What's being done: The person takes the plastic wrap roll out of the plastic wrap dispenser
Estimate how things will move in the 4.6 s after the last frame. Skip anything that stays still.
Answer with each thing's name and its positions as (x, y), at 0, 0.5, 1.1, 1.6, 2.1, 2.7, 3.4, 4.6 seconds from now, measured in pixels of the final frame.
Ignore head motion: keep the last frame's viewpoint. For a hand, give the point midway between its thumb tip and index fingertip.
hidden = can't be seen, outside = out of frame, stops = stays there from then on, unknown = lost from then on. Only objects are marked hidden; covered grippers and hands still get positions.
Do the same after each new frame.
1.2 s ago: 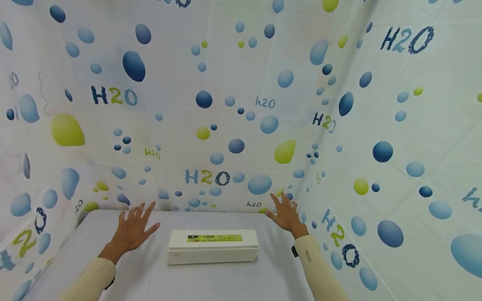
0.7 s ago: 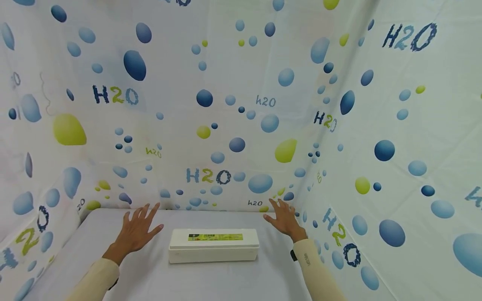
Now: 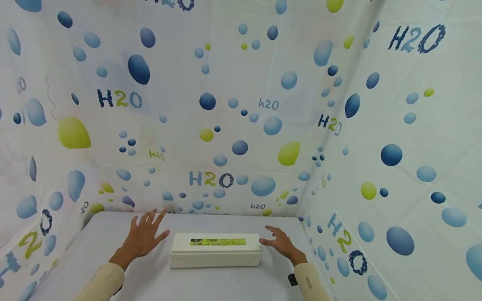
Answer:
left hand: (162, 222) (163, 223) (170, 225) (184, 235) (187, 245) stops
right hand: (257, 233) (251, 246) (247, 251) stops

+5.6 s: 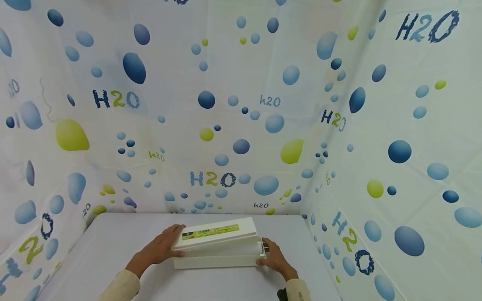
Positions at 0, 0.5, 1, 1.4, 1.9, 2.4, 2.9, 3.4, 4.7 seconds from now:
white dispenser lid with green label: (214, 232) (209, 231) (203, 228) (199, 228) (195, 227) (189, 224) (185, 224) (181, 225) (166, 228)
left hand: (181, 239) (176, 239) (169, 239) (166, 239) (162, 239) (155, 237) (152, 238) (147, 240) (131, 245)

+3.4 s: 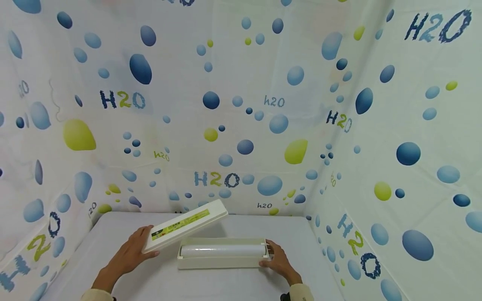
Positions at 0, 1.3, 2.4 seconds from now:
white dispenser lid with green label: (185, 225) (170, 228) (152, 237)
left hand: (152, 239) (136, 244) (117, 259)

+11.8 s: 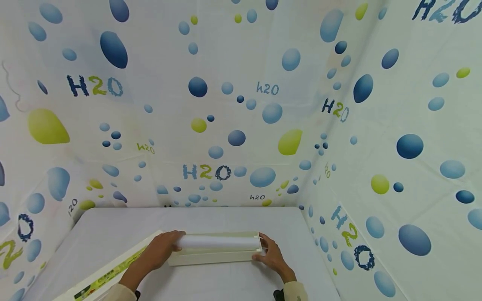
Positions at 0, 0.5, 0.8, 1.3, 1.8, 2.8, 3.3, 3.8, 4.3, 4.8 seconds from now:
plastic wrap roll: (217, 242) (216, 243) (215, 241) (215, 237) (215, 231) (217, 222) stops
left hand: (178, 241) (178, 242) (176, 240) (175, 238) (176, 232) (180, 221) (182, 221) stops

